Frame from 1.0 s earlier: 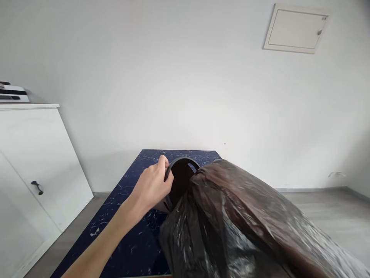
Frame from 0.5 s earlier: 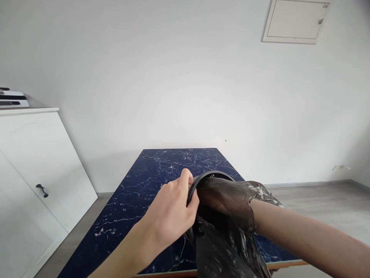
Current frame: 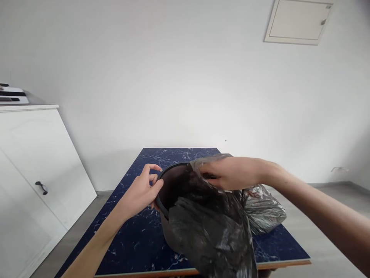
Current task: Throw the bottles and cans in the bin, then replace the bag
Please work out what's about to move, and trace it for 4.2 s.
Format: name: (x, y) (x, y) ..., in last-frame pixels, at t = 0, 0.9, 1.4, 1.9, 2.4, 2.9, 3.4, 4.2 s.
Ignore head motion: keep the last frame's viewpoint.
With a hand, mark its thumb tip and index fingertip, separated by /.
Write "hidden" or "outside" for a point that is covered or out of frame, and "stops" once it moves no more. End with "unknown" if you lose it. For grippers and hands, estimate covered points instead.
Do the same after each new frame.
empty black bin liner: (211, 220) (202, 211) (202, 213) (187, 200) (181, 188) (181, 185) (183, 201) (182, 207)
left hand: (167, 180)/(161, 172) (167, 177)/(165, 191) (187, 187)/(198, 169) (137, 167)/(138, 178) (149, 157)/(153, 162) (157, 174)/(155, 171) (150, 210)/(144, 216) (171, 231)/(161, 177)
right hand: (205, 176)/(205, 181) (205, 177)/(198, 177) (211, 175)/(204, 174) (203, 177)/(199, 165) (198, 159)/(193, 163) (205, 164)/(202, 172) (219, 222)/(215, 221) (197, 234)/(193, 209)

